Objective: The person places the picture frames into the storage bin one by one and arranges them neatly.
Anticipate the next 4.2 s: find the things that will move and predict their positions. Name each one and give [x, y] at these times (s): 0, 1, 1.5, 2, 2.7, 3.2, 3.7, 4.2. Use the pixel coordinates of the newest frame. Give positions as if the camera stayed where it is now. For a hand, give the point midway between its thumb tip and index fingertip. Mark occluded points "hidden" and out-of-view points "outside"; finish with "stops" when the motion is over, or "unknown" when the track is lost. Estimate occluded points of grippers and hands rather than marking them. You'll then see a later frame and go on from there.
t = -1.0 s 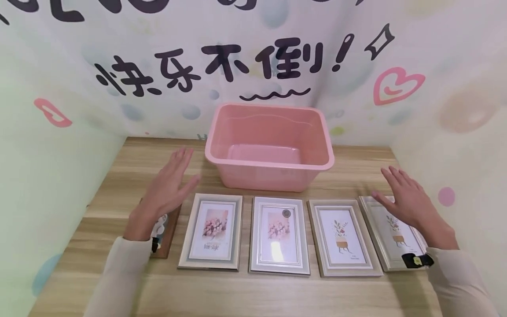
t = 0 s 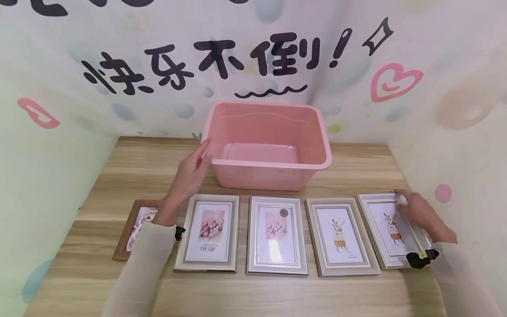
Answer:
white frame with potted plant print: [393, 230] [394, 232] [404, 209] [402, 176] [384, 127] [374, 96] [322, 113] [309, 128]
right hand: [394, 197] [398, 200] [422, 172] [430, 146] [429, 99] [430, 76] [356, 93] [330, 111]

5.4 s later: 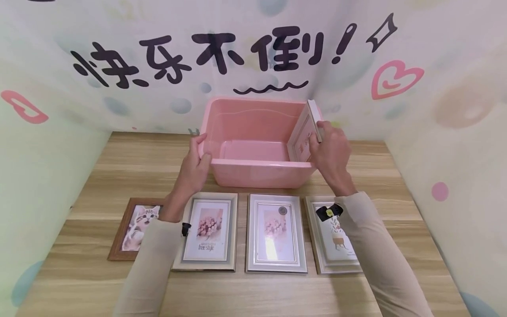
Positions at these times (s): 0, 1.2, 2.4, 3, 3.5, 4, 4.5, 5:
beige frame with potted plant print: [337, 234] [337, 234] [342, 231] [355, 215] [364, 191] [379, 152] [395, 113] [393, 82]
right hand: [315, 127] [339, 163] [338, 199] [368, 183] [384, 167] [409, 129] [444, 83] [456, 51]

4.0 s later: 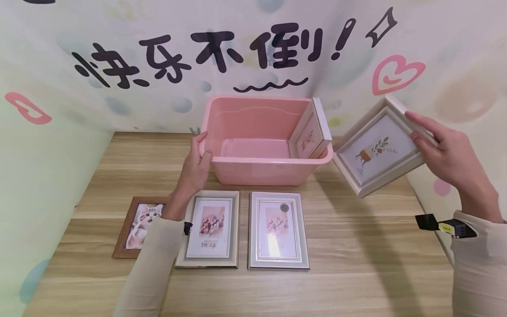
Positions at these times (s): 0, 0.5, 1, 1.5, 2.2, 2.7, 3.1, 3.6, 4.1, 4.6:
beige frame with potted plant print: [379, 148] [394, 108] [391, 77] [348, 81] [317, 103] [314, 97] [308, 93] [307, 111] [303, 121] [296, 127]
right hand: [410, 124] [444, 77] [455, 44] [397, 52] [349, 76] [345, 69] [341, 66] [331, 84] [319, 97] [303, 107]

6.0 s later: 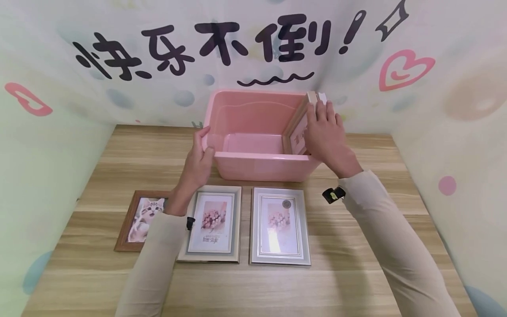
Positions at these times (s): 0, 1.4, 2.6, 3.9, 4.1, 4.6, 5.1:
silver-white frame with flower print and round sticker: [279, 225] [279, 225] [280, 226] [284, 230] [287, 226] [300, 185] [309, 139]
right hand: [307, 116] [306, 180] [289, 195] [290, 197] [291, 191] [318, 155] [346, 107]

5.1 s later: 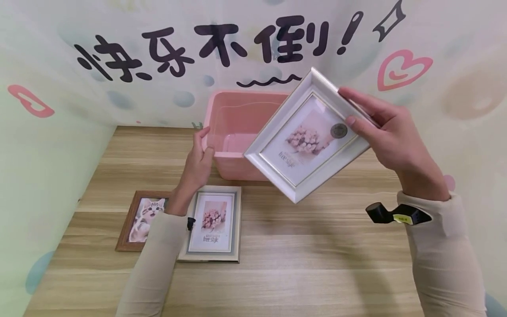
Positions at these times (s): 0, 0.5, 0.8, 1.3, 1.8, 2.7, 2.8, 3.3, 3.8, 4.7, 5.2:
silver-white frame with flower print and round sticker: [307, 138] [311, 98] [310, 96] [294, 116] [287, 123] [283, 126] [283, 125] [289, 127] [289, 127] [294, 129] [294, 129]
right hand: [343, 107] [350, 77] [344, 75] [314, 96] [297, 106] [286, 114] [286, 113] [296, 115] [294, 115] [243, 183] [233, 189]

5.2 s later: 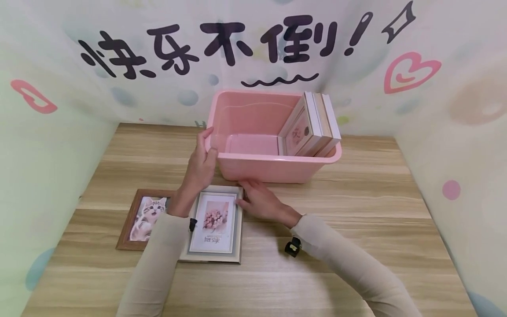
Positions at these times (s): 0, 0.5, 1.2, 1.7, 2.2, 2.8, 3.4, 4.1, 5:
champagne frame with flower print: [214, 224] [215, 224] [219, 227] [232, 224] [249, 219] [269, 192] [289, 137] [296, 99] [280, 120]
right hand: [236, 190] [237, 194] [240, 195] [251, 195] [263, 189] [285, 162] [321, 106] [329, 79] [292, 103]

